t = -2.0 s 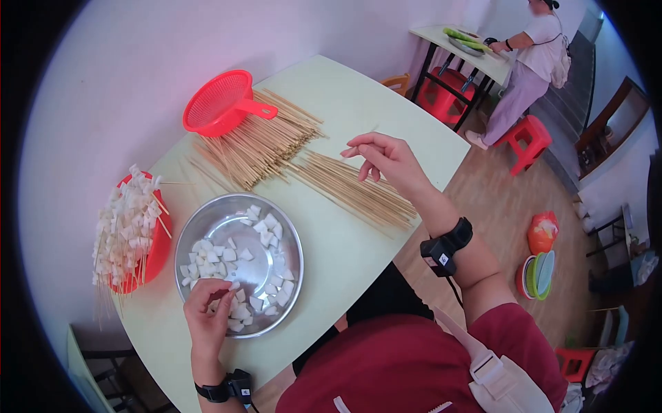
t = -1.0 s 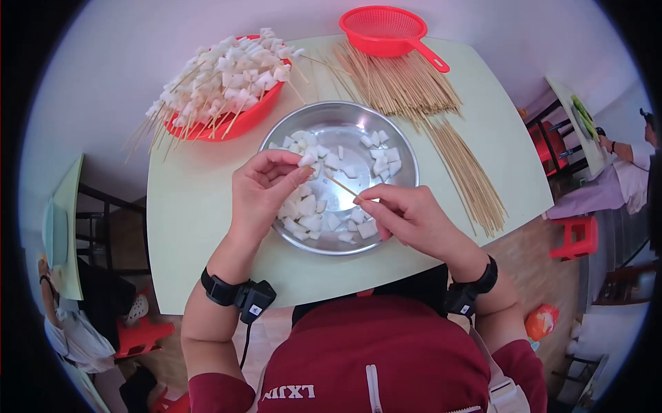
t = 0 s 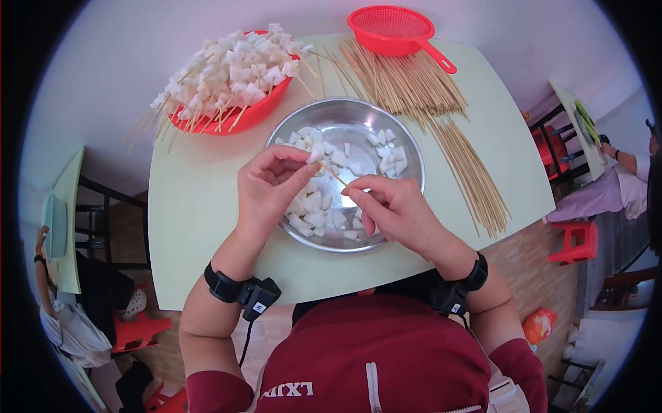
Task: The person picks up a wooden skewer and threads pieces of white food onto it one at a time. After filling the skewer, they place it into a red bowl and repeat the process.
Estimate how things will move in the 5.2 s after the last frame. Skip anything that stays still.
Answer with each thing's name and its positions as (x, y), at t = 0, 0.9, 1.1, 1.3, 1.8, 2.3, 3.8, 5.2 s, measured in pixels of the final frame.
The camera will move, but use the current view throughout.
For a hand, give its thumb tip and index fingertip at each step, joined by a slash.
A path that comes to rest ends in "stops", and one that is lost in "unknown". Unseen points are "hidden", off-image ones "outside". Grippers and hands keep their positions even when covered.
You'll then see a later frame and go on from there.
wooden skewer: (364, 202) (354, 202) (350, 194) (338, 184) (321, 162) (355, 163) (432, 199) (425, 185)
white food piece: (316, 157) (299, 147) (290, 140) (291, 140) (328, 167) (361, 186) (436, 208) (439, 206)
left hand: (312, 170)/(308, 157) (298, 161)/(292, 149) (288, 153)/(281, 142) (291, 156)/(286, 144) (321, 182)/(318, 169) (345, 195)/(344, 173) (365, 144)/(364, 135) (354, 88)/(342, 67)
right hand: (357, 197)/(351, 200) (342, 190)/(332, 189) (360, 212)/(350, 206) (356, 207)/(344, 208) (340, 184)/(323, 192) (374, 196)/(365, 201) (442, 216)/(432, 214) (447, 219)/(428, 219)

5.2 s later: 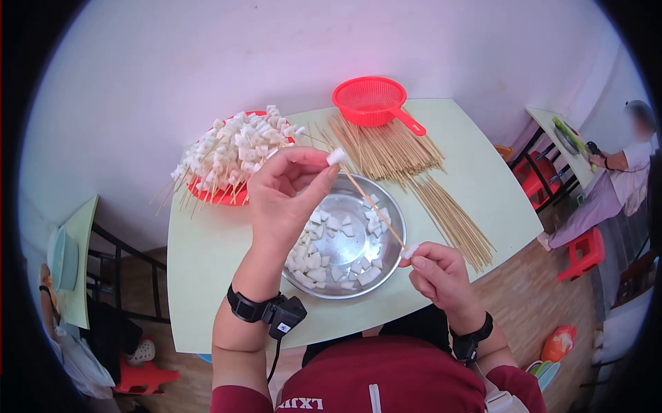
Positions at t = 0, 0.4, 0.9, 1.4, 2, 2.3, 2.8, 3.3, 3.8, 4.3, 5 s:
wooden skewer: (396, 236) (388, 230) (389, 225) (384, 208) (374, 194) (421, 207) (415, 242) (407, 249) (390, 237) stops
white food piece: (410, 251) (398, 244) (399, 233) (391, 213) (381, 199) (424, 212) (421, 251) (415, 259) (401, 246) stops
white food piece: (336, 157) (329, 154) (330, 155) (362, 177) (372, 183) (416, 200) (415, 241) (407, 249) (390, 235) stops
white food piece: hidden hidden hidden hidden hidden hidden hidden (340, 195) (324, 164) (318, 161) (324, 162)
left hand: (334, 174)/(324, 160) (325, 172)/(318, 158) (325, 175)/(321, 159) (353, 193)/(351, 175) (364, 198)/(363, 179) (358, 211)/(362, 193) (334, 229)/(340, 219) (335, 202)/(334, 192) (319, 175)/(311, 163) (315, 172)/(306, 160) (319, 174)/(314, 162)
right hand: (417, 259)/(402, 262) (407, 252)/(401, 245) (405, 246)/(390, 242) (400, 227)/(387, 219) (390, 216)/(375, 211) (427, 224)/(415, 224) (427, 257)/(417, 257) (419, 264)/(410, 263) (405, 257)/(394, 255) (403, 257)/(391, 252) (403, 256)/(395, 249)

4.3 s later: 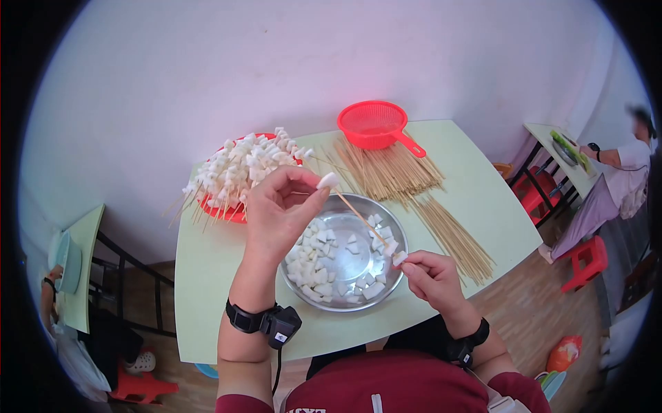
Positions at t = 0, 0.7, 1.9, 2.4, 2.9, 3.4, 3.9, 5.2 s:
wooden skewer: (390, 249) (391, 247) (388, 237) (387, 231) (386, 232) (386, 232) (423, 238) (417, 240)
white food piece: (399, 258) (400, 257) (393, 242) (392, 241) (391, 240) (390, 240) (425, 247) (425, 252)
white food piece: (390, 249) (391, 246) (386, 231) (386, 228) (386, 228) (385, 229) (422, 236) (419, 243)
white food piece: (328, 182) (333, 183) (372, 204) (376, 208) (377, 211) (380, 215) (419, 223) (410, 230)
left hand: (326, 192)/(317, 180) (328, 194)/(324, 182) (365, 212)/(362, 202) (369, 218)/(368, 208) (370, 220)/(370, 212) (373, 224)/(371, 217) (353, 231)/(353, 216) (362, 182)/(358, 164)
right hand: (405, 269)/(394, 265) (405, 269)/(398, 262) (398, 253)/(385, 253) (402, 249)/(386, 253) (401, 246)/(382, 251) (397, 250)/(384, 250) (429, 252)/(419, 254) (433, 259)/(421, 262)

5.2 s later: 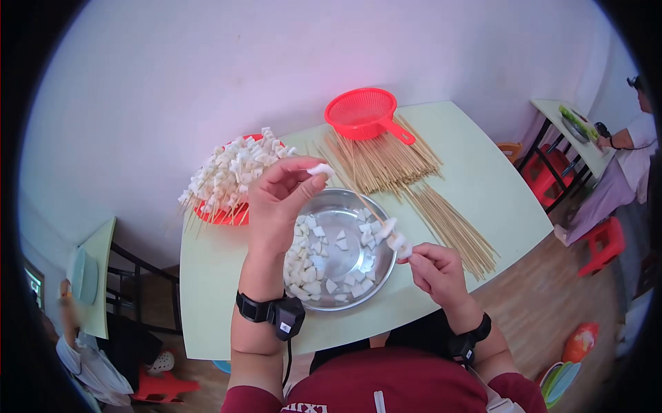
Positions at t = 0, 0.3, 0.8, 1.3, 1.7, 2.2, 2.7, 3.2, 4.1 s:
wooden skewer: (395, 239) (380, 239) (380, 244) (377, 243) (376, 238) (374, 228) (377, 224) (402, 237) (391, 256)
white food piece: (404, 251) (391, 251) (391, 257) (388, 257) (385, 250) (382, 240) (384, 236) (409, 250) (400, 267)
white food piece: (397, 242) (383, 242) (382, 246) (379, 246) (377, 239) (375, 228) (376, 225) (404, 240) (393, 258)
white food piece: (387, 228) (372, 228) (373, 232) (367, 232) (367, 225) (365, 213) (368, 207) (397, 227) (385, 249)
white food piece: (321, 169) (307, 170) (312, 172) (316, 173) (325, 177) (345, 188) (356, 193) (388, 217) (377, 239)
left hand: (323, 183)/(319, 164) (306, 180)/(301, 164) (310, 183)/(303, 166) (314, 184)/(308, 170) (321, 187)/(318, 174) (341, 198)/(338, 183) (353, 204)/(349, 191) (332, 217)/(331, 207) (320, 238)/(324, 231)
right hand: (413, 259)/(400, 261) (399, 258)/(387, 262) (398, 264)/(386, 266) (392, 271)/(381, 272) (388, 262)/(380, 263) (384, 252)/(376, 249) (387, 248)/(375, 247) (415, 254)/(404, 258) (407, 273)/(397, 277)

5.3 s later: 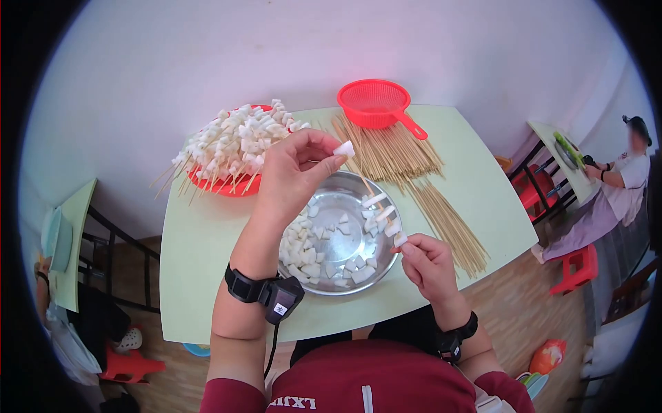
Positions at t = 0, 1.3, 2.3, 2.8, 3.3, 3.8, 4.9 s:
wooden skewer: (390, 223) (389, 218) (389, 220) (406, 227) (404, 242) (401, 240) (398, 247)
white food piece: (400, 240) (396, 232) (395, 234) (411, 241) (412, 253) (408, 253) (407, 259)
white food piece: (393, 228) (392, 221) (391, 223) (408, 233) (408, 246) (404, 246) (401, 252)
white food piece: (385, 214) (386, 206) (385, 209) (402, 219) (400, 234) (397, 234) (394, 240)
white food piece: (374, 200) (377, 192) (378, 197) (396, 206) (394, 223) (390, 224) (386, 230)
white food piece: (344, 150) (374, 173) (388, 186) (394, 191) (388, 210) (385, 210) (381, 216)
left hand: (343, 159)/(338, 147) (365, 180)/(363, 171) unknown
right hand: (405, 248)/(392, 252) (402, 240)/(388, 243) (401, 242)/(385, 246) (414, 247)/(402, 251) (417, 258)/(405, 262) (414, 258)/(402, 263) (410, 265)/(399, 269)

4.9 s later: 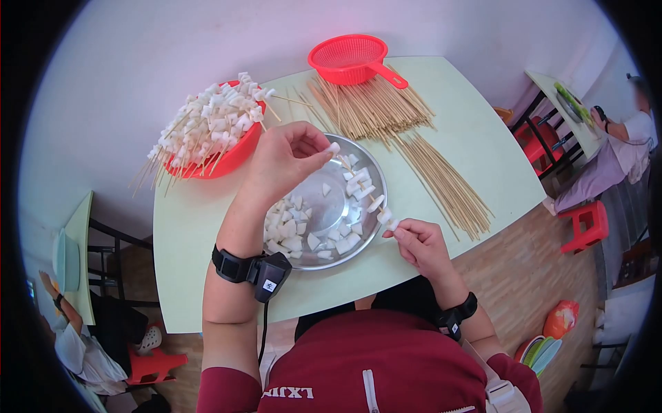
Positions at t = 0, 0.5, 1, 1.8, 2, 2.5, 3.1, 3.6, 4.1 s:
wooden skewer: (381, 211) (384, 210) (370, 189) (370, 187) (392, 183) (387, 199) (396, 203) (378, 200) (381, 192)
white food piece: (393, 224) (394, 225) (383, 208) (382, 202) (402, 202) (399, 215) (405, 219) (394, 218) (396, 210)
white food piece: (385, 216) (387, 215) (376, 197) (373, 193) (397, 191) (392, 207) (400, 210) (384, 209) (385, 201)
white food piece: (375, 203) (378, 203) (365, 185) (364, 178) (389, 176) (385, 194) (391, 196) (374, 194) (378, 185)
white food piece: (365, 192) (371, 190) (357, 174) (352, 164) (380, 162) (375, 184) (382, 184) (363, 182) (365, 171)
white food piece: (358, 178) (362, 175) (345, 156) (338, 146) (371, 145) (366, 170) (371, 171) (350, 166) (353, 155)
white food piece: (333, 149) (343, 145) (321, 123) (327, 128) (362, 132) (355, 159) (362, 158) (339, 153) (341, 140)
white food piece: (326, 189) (326, 189) (326, 189) (326, 189) (326, 189) (327, 172) (328, 152) (310, 120) (321, 115)
left hand: (331, 154)/(324, 149) (338, 151)/(332, 147) (313, 134)/(307, 127) (321, 139)/(315, 128) (324, 146)/(323, 136) (318, 199)/(324, 190) (326, 161)/(332, 148) (311, 128)/(305, 116) (316, 128)/(315, 111)
right hand: (397, 231)/(385, 235) (397, 230)/(389, 231) (390, 212)/(379, 214) (390, 208)/(375, 215) (408, 206)/(394, 213) (406, 218)/(394, 225) (411, 223)/(398, 229) (400, 221)/(385, 229) (402, 214)/(386, 222)

